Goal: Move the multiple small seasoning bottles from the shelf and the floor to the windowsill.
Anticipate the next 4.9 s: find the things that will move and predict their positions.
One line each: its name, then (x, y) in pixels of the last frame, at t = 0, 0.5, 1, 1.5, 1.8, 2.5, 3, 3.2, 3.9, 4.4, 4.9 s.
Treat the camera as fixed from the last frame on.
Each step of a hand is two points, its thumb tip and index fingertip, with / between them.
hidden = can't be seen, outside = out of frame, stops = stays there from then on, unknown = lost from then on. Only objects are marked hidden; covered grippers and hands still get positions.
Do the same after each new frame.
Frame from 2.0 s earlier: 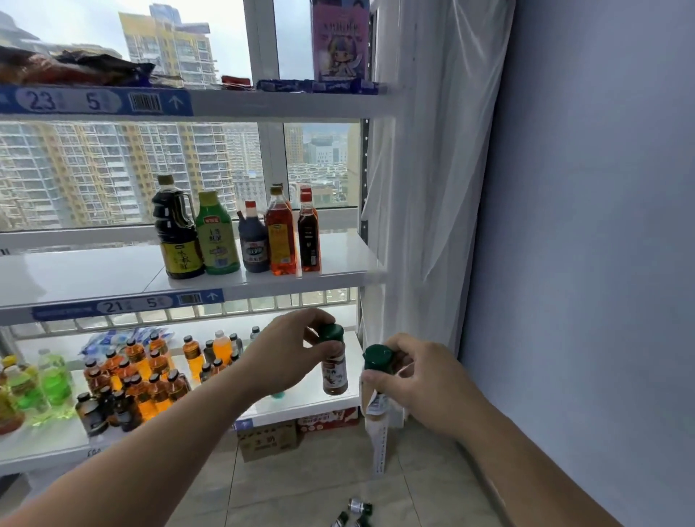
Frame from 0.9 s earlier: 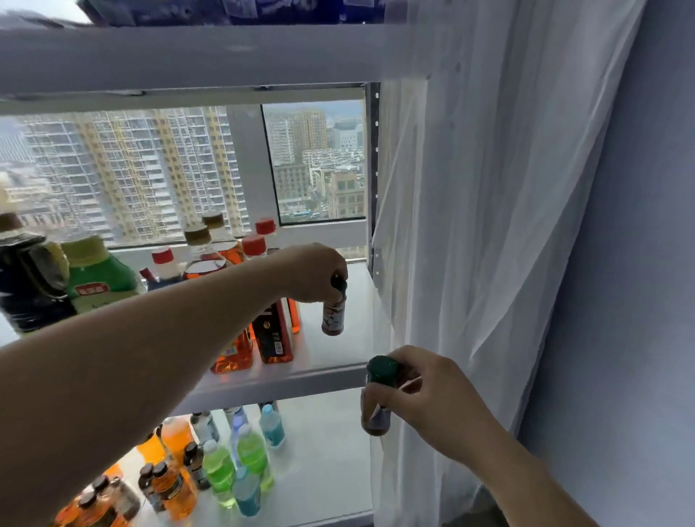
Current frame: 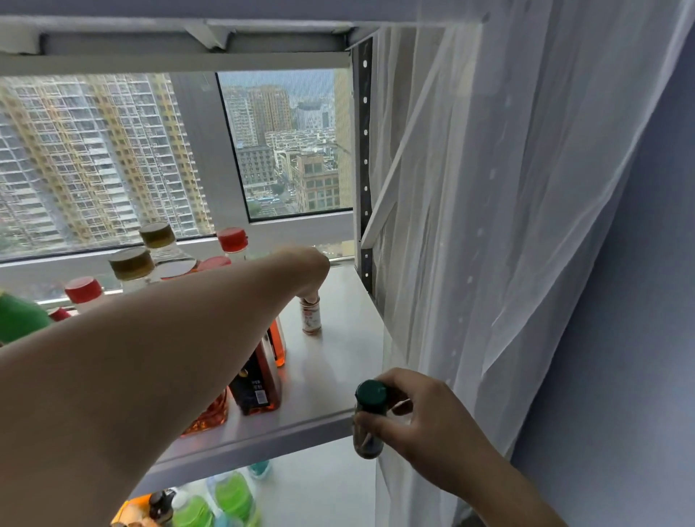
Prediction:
green-capped seasoning bottle: (311, 313) (304, 315) (302, 315) (295, 300) (295, 300) (295, 300) (295, 300) (295, 300) (295, 300) (295, 300) hidden
green-capped seasoning bottle: (369, 418) (364, 422) (362, 424) (338, 376) (317, 338) (302, 325) (302, 325) (302, 325) (302, 325) (302, 325) hidden
left hand: (302, 297)/(298, 281) (298, 294)/(293, 283) (291, 288)/(294, 283) (306, 260)/(311, 255) (313, 232)/(321, 217) (249, 250)/(251, 236) (251, 286)/(254, 265) (262, 322)/(264, 298) outside unknown
right hand: (360, 415)/(365, 398) (354, 417)/(362, 399) (352, 418)/(358, 400) (327, 372)/(337, 358) (307, 332)/(317, 317) (294, 320)/(306, 308) (309, 340)/(331, 318) (320, 362)/(339, 332) outside unknown

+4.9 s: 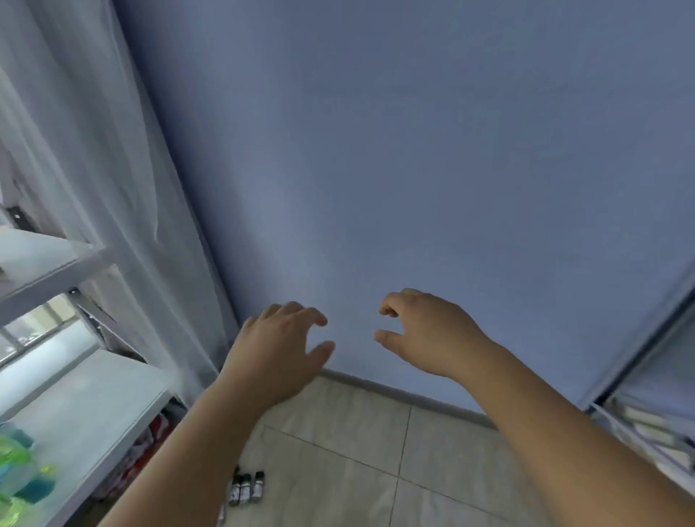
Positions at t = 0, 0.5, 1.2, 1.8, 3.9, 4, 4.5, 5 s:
left hand: (335, 334)/(329, 314) outside/(693, 434) outside outside unknown
right hand: (374, 327)/(381, 305) outside outside outside outside outside outside outside

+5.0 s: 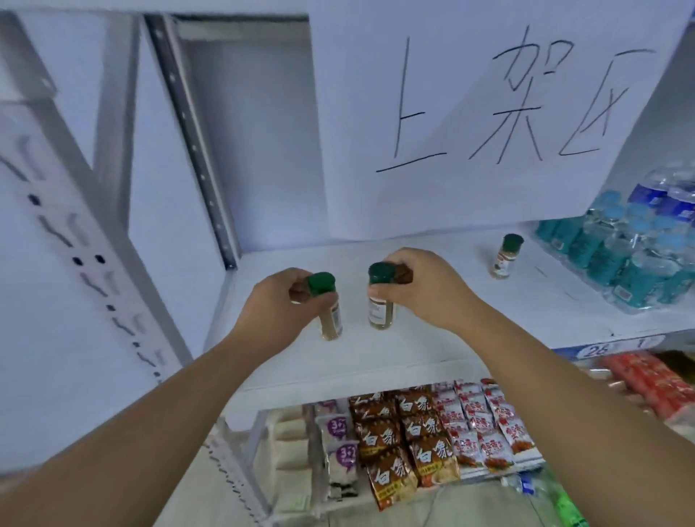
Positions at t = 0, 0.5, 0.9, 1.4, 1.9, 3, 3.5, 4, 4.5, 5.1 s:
green-capped pale spice bottle: (327, 305) outside hidden hidden hidden hidden hidden hidden hidden hidden
green-capped pale spice bottle: (381, 296) (89, 426) outside hidden hidden hidden hidden hidden hidden hidden
left hand: (334, 296)/(321, 288) outside outside unknown
right hand: (366, 288)/(380, 278) outside/(38, 422) outside unknown

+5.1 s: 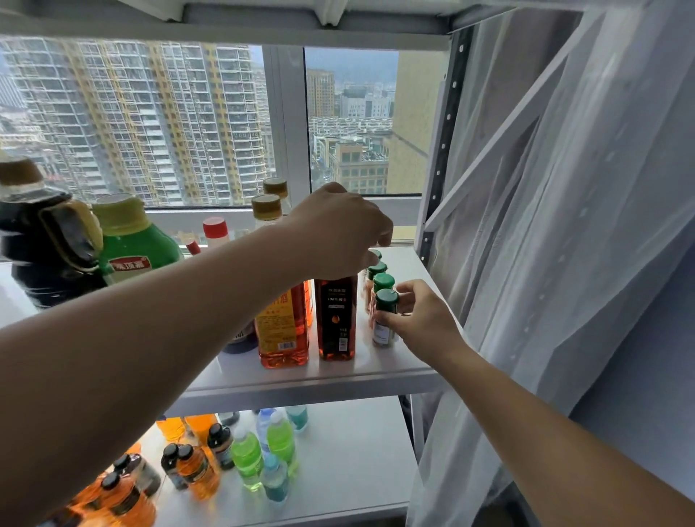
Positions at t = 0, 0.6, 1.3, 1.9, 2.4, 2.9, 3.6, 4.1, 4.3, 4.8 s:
left hand: (385, 250)/(389, 231) (403, 350)/(402, 326) outside unknown
right hand: (376, 314)/(396, 292) (421, 354)/(434, 325) outside unknown

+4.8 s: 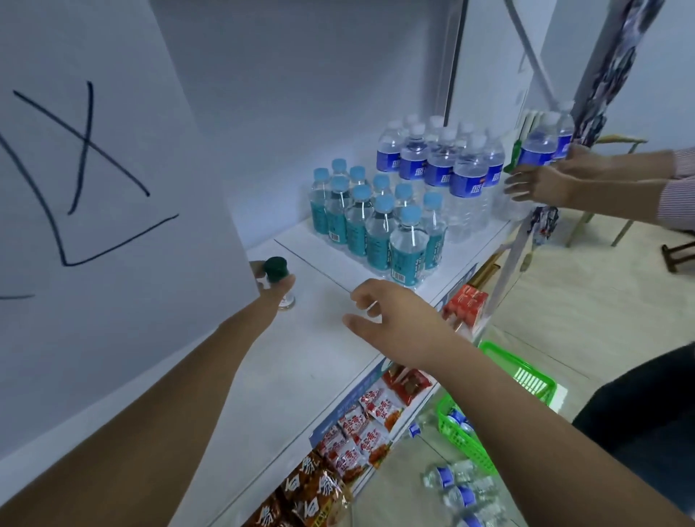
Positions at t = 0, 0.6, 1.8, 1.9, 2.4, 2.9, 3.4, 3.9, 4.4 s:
green-capped red-label seasoning bottle: (280, 283) (225, 343) hidden hidden hidden hidden hidden hidden hidden
left hand: (294, 278)/(276, 272) (209, 332)/(204, 324) unknown
right hand: (345, 314)/(353, 298) (256, 353)/(266, 339) unknown

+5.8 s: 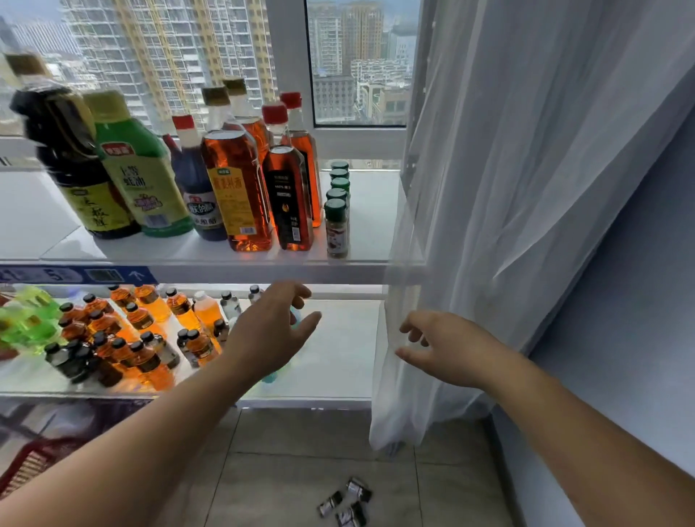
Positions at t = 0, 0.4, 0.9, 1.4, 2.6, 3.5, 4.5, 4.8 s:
bright-green-capped seasoning bottle: (355, 515) (355, 515) (355, 515) (355, 515) (355, 515) (353, 526) (314, 421) (291, 353)
dark-green-capped seasoning bottle: outside outside outside outside outside outside (360, 411) (343, 346)
left hand: (320, 312)/(308, 293) (285, 423)/(282, 393) outside/(292, 507) outside outside outside/(348, 522) (322, 419)/(312, 403) (295, 354)/(286, 331)
right hand: (395, 348)/(400, 327) (374, 432)/(384, 407) outside/(399, 516) outside outside outside (356, 403)/(365, 398) (341, 338)/(349, 328)

